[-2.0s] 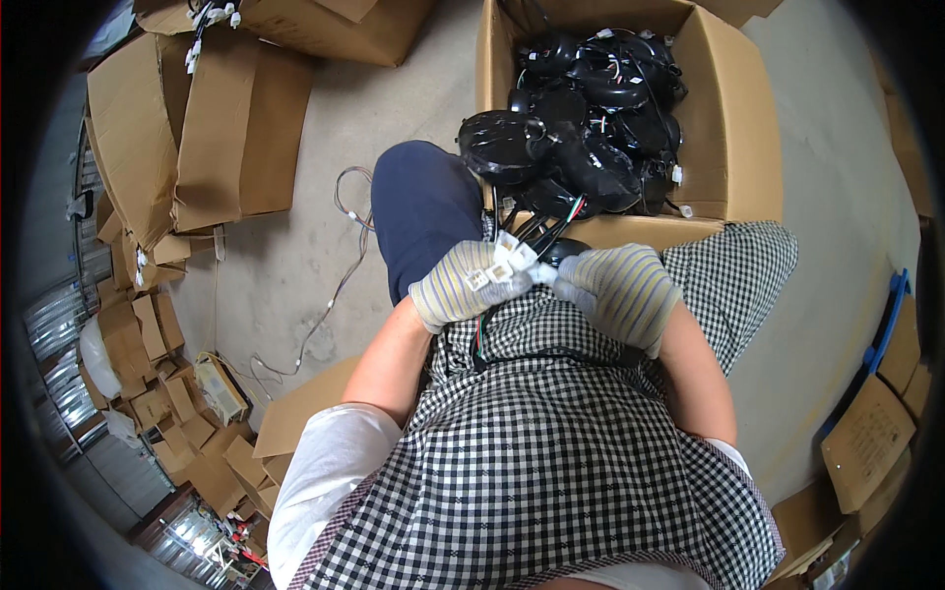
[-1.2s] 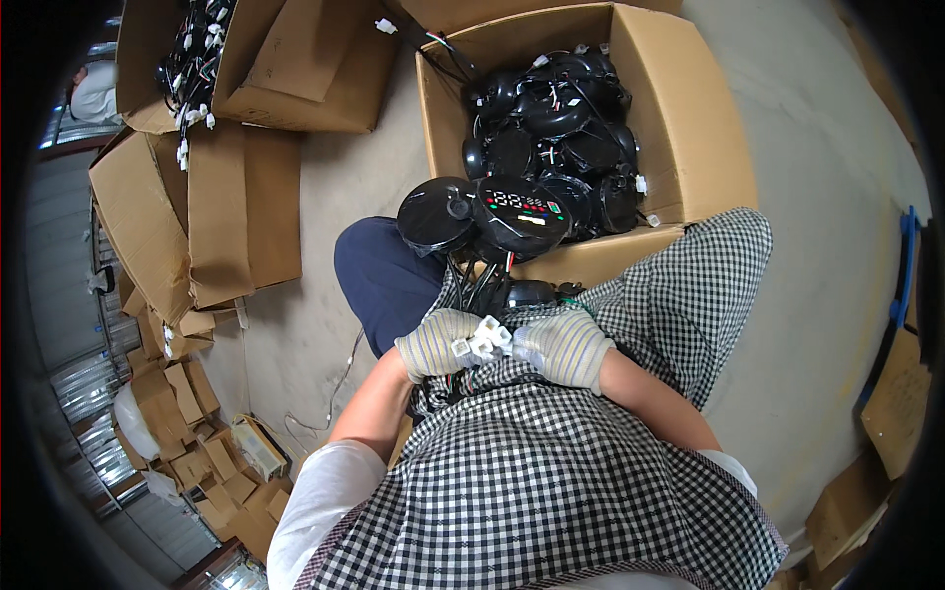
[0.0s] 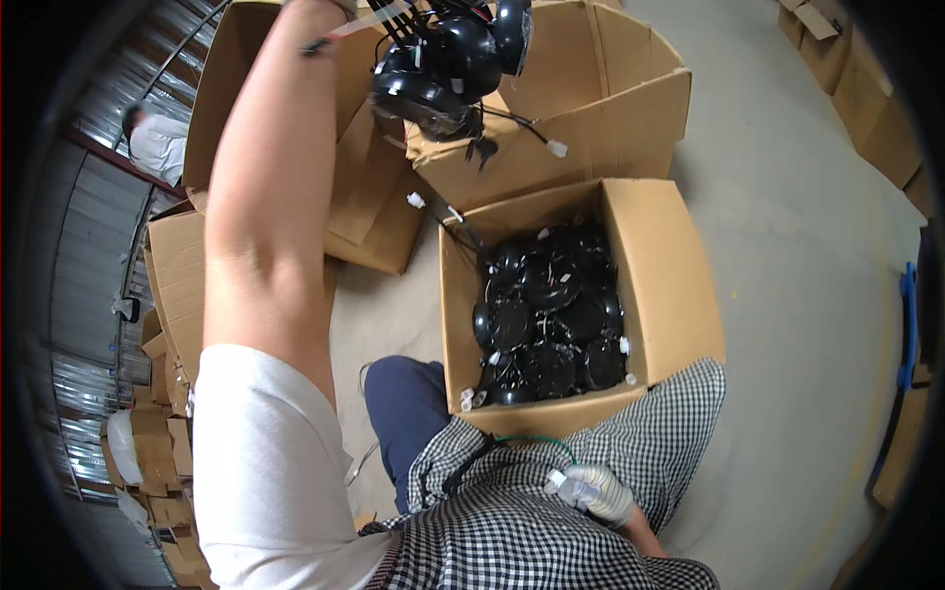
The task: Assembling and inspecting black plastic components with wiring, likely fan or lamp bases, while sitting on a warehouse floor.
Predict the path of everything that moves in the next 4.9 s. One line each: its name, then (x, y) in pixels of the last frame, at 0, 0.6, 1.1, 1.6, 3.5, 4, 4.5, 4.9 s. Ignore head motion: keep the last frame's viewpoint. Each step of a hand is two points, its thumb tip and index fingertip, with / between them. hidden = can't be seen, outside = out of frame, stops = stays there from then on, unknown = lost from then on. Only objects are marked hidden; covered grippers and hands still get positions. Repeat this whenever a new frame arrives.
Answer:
bunch of black round display units with wires: (450, 66) (504, 115) hidden hidden hidden hidden hidden hidden
white test connector with green cable: (557, 481) (558, 472) (560, 469) (558, 472) (550, 340) (584, 287) (547, 373) (545, 381)
black round display unit with white plug: hidden hidden hidden (485, 262) (497, 318) (490, 319) (482, 326) (491, 326)
black round display unit with white plug: hidden hidden hidden hidden hidden (580, 317) (565, 332) (565, 331)
left hand: outside (492, 193)/(475, 171) (460, 207)/(472, 206) (440, 210)/(418, 214) (513, 379)/(530, 372) (511, 356)/(533, 359) (513, 369)/(534, 347) (526, 377)/(537, 372)
right hand: (567, 483)/(550, 491) (561, 473)/(548, 482) (562, 472)/(551, 481) (566, 474)/(553, 484) (568, 352)/(567, 351) (585, 293)/(590, 297) (532, 395)/(529, 384) (548, 385)/(557, 386)

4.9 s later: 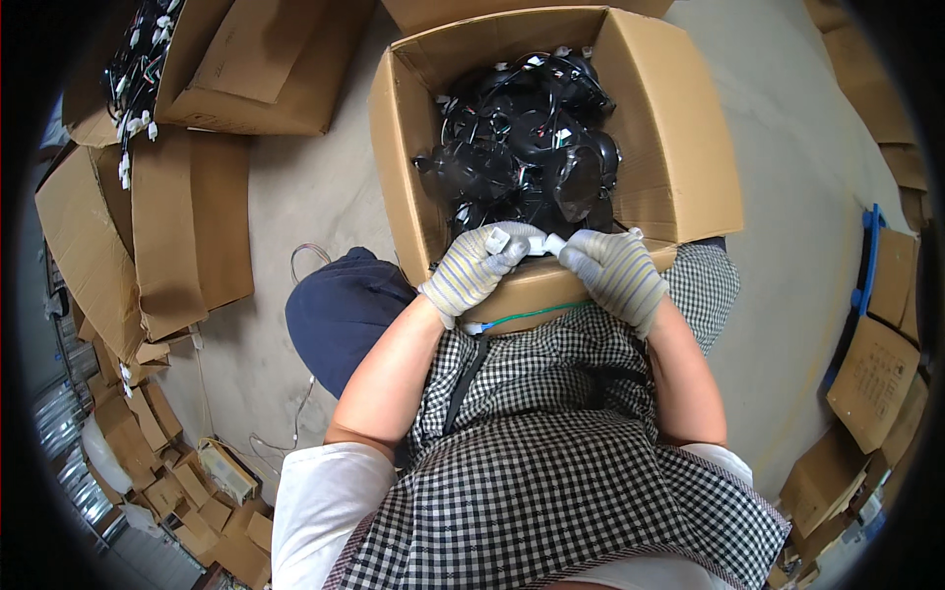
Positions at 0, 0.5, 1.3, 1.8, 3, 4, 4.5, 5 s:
white test connector with green cable: (557, 246) (536, 267) (542, 265) (555, 278) (510, 286) (552, 39) (492, 261) (548, 237)
black round display unit with white plug: (470, 171) (480, 168) (476, 170) (469, 176) (449, 155) (456, 155) (472, 216) (454, 181)
black round display unit with white plug: (579, 177) (572, 184) (574, 183) (574, 185) (528, 161) (519, 177) stops
black round display unit with white plug: hidden hidden hidden hidden hidden hidden (542, 150) (576, 203)
left hand: (528, 242)/(537, 234) (531, 252)/(537, 257) (537, 255)/(540, 244) (547, 270)/(555, 257) (501, 182)/(491, 156) (483, 199)/(506, 206) (414, 158)/(450, 143) (515, 242)/(524, 237)
right hand: (566, 253)/(570, 253) (552, 271)/(554, 282) (555, 278)/(559, 286) (569, 292)/(569, 299) (522, 298)/(517, 295) (556, 38)/(550, 49) (506, 263)/(509, 263) (558, 237)/(549, 259)

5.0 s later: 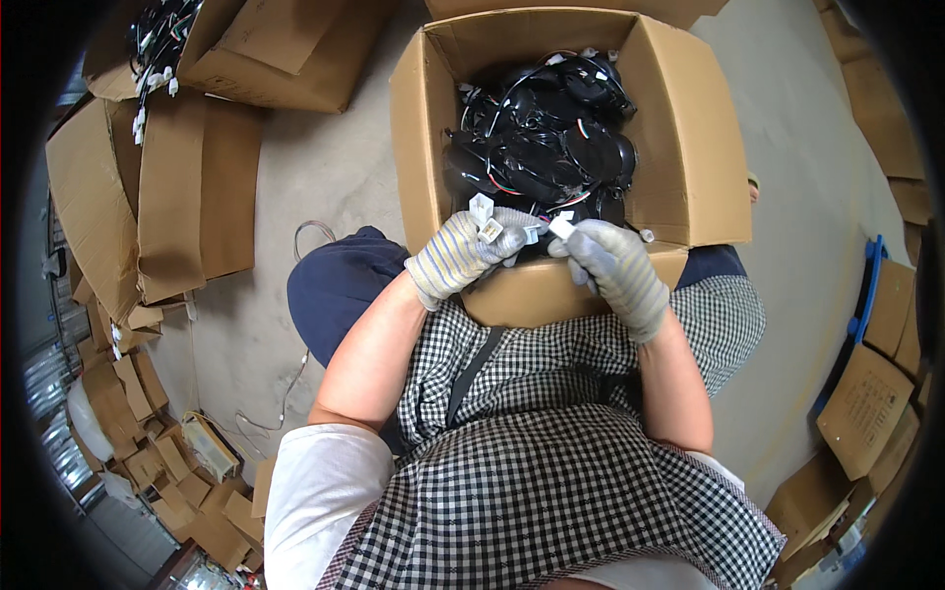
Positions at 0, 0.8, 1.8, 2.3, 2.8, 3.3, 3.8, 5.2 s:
white test connector with green cable: (564, 230) (540, 247) (533, 239) (553, 246) (637, 96) (551, 76) (604, 148) (534, 281)
black round display unit with white plug: (475, 165) (480, 163) (468, 170) (469, 174) (465, 166) (460, 166) (455, 175) (480, 175)
black round display unit with white plug: (594, 199) (569, 212) (528, 177) (534, 176) (524, 161) (496, 134) (506, 154) (563, 197)
black round display unit with white plug: hidden hidden hidden hidden hidden (522, 95) (484, 83) (573, 139)
left hand: (530, 232)/(538, 229) (535, 250)/(527, 234) (518, 249)/(524, 235) (540, 249)/(540, 218) (523, 224)/(521, 207) (519, 218)/(521, 209) (523, 212)/(534, 187) (525, 270)/(537, 264)
right hand: (574, 230)/(562, 253) (564, 271)/(545, 249) (532, 248)/(534, 244) (549, 251)/(553, 251) (640, 98)/(635, 93) (539, 91)/(548, 90) (610, 157)/(608, 174) (556, 295)/(546, 299)

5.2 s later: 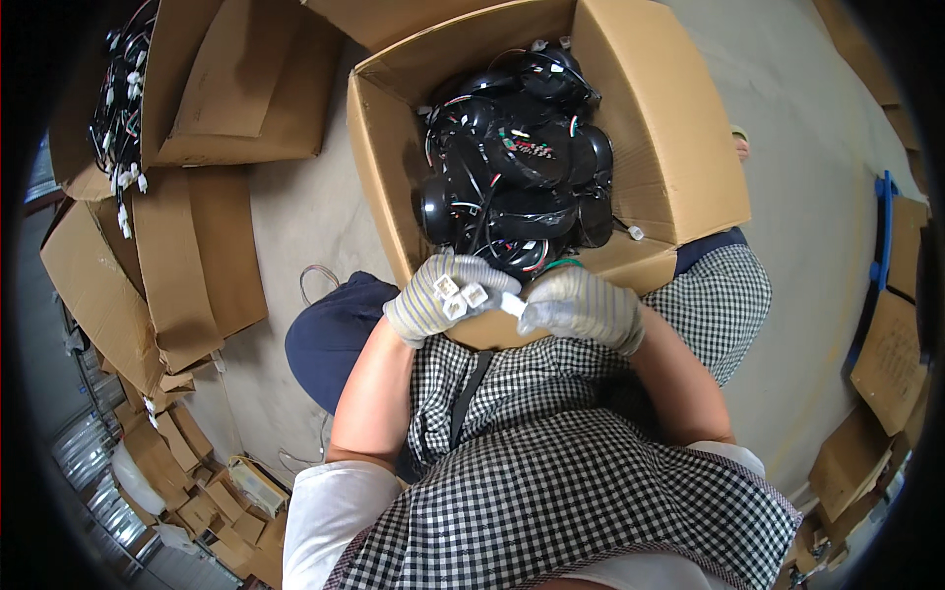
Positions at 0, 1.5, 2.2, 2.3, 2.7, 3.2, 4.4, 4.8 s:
white test connector with green cable: (514, 305) (570, 378) (577, 285) (587, 258) (552, 187) (584, 142) (664, 187) (664, 223)
black round display unit with white plug: (440, 209) outside hidden hidden hidden hidden hidden hidden
black round display unit with white plug: (529, 214) outside hidden hidden hidden hidden hidden hidden
black round display unit with white plug: hidden hidden (485, 155) (504, 172) (543, 264) (531, 237) (560, 233) (586, 326)
left hand: (502, 297)/(514, 287) outside (484, 112)/(493, 120) (514, 141)/(524, 145) (616, 364)/(629, 337) (594, 370)/(597, 357) (546, 374)/(572, 344) (502, 327)/(563, 300)
right hand: (537, 317)/(529, 320) (597, 383)/(572, 378) (594, 298)/(570, 308) (610, 270)/(579, 276) (562, 206)/(544, 187) (588, 162)/(569, 146) (670, 190)/(646, 180) (672, 244)/(651, 247)

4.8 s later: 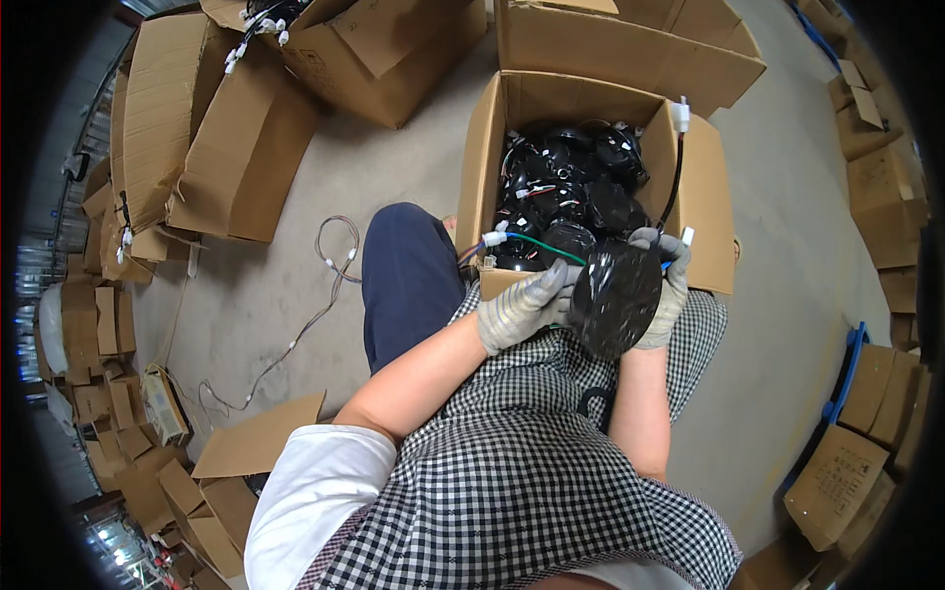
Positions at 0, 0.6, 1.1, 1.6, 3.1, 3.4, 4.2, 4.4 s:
white test connector with green cable: (687, 237) (615, 251) (643, 181) (539, 306) (584, 314) (704, 238) (662, 222) (667, 234)
open cardboard box of black display units: (588, 189) (588, 189) (588, 189) (588, 189) (588, 189) (587, 206) (568, 214) (571, 213)
black round display unit with white plug: (616, 298) (570, 346) (540, 236) hidden (499, 294) (504, 292) (512, 144) (524, 157)
left hand: (563, 267)/(599, 279) (517, 196)/(537, 194) (512, 195)/(515, 187) (520, 314)/(526, 302) (462, 349)/(463, 325) (453, 235)/(451, 221) (496, 89)/(487, 87) (502, 91)/(492, 91)
right hand: (688, 256)/(675, 250) (630, 265)/(612, 277) (643, 198)/(624, 196) (551, 305)/(548, 324) (604, 316)/(581, 332) (694, 244)/(688, 243) (666, 228)/(669, 231) (668, 242)/(671, 243)

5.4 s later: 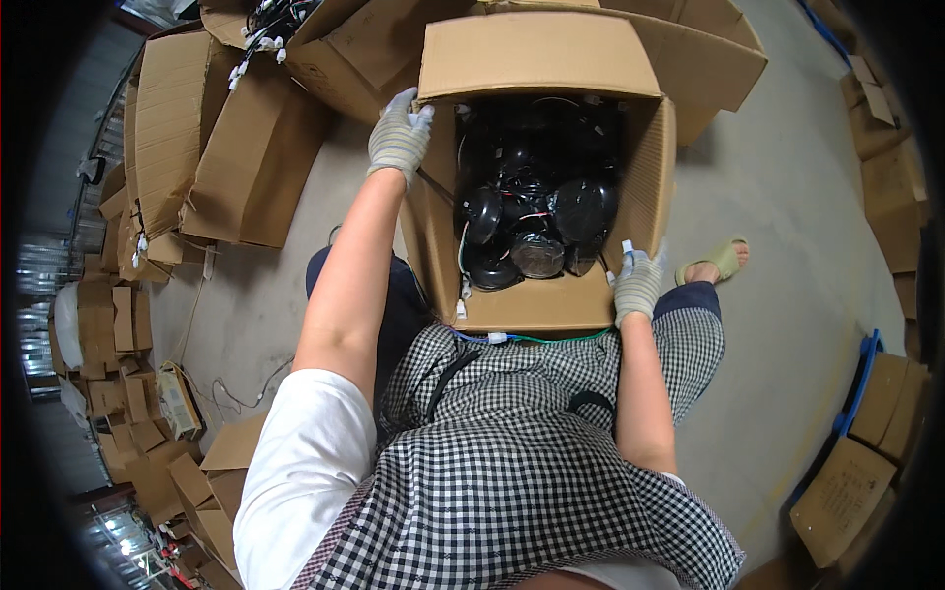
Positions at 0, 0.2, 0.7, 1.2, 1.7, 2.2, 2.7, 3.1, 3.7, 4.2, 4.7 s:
white test connector with green cable: (628, 248) (632, 270) (540, 338) (530, 205) (535, 256) (628, 254) (511, 303) (538, 311) (482, 279) (491, 320) (483, 332)
black round display unit with white plug: (481, 215) (484, 229) (474, 264) (485, 258) (489, 246) (496, 251) (496, 262) (508, 299) (507, 270) (520, 287) (520, 288)
black round display unit with white plug: hidden hidden hidden hidden (566, 229) (586, 278) (555, 300) (529, 277) hidden hidden hidden
left hand: (431, 111)/(416, 96) (441, 142)/(422, 122) (454, 270)/(472, 245) (528, 302)/(538, 307) (502, 270)/(514, 280) (502, 266)/(522, 277) (440, 252)/(463, 241) (408, 264)/(438, 255) (476, 321)/(481, 314) (476, 327)/(479, 319) (470, 338)/(472, 326)
right hand: (626, 258)/(632, 248) (633, 280)/(637, 272) (547, 345)/(535, 349) (533, 210)/(538, 207) (544, 262)/(546, 262) (617, 269)/(612, 270) (520, 313)/(521, 306) (535, 326)/(531, 327) (484, 294)/(484, 291) (498, 319)/(499, 337) (498, 329)/(494, 351)

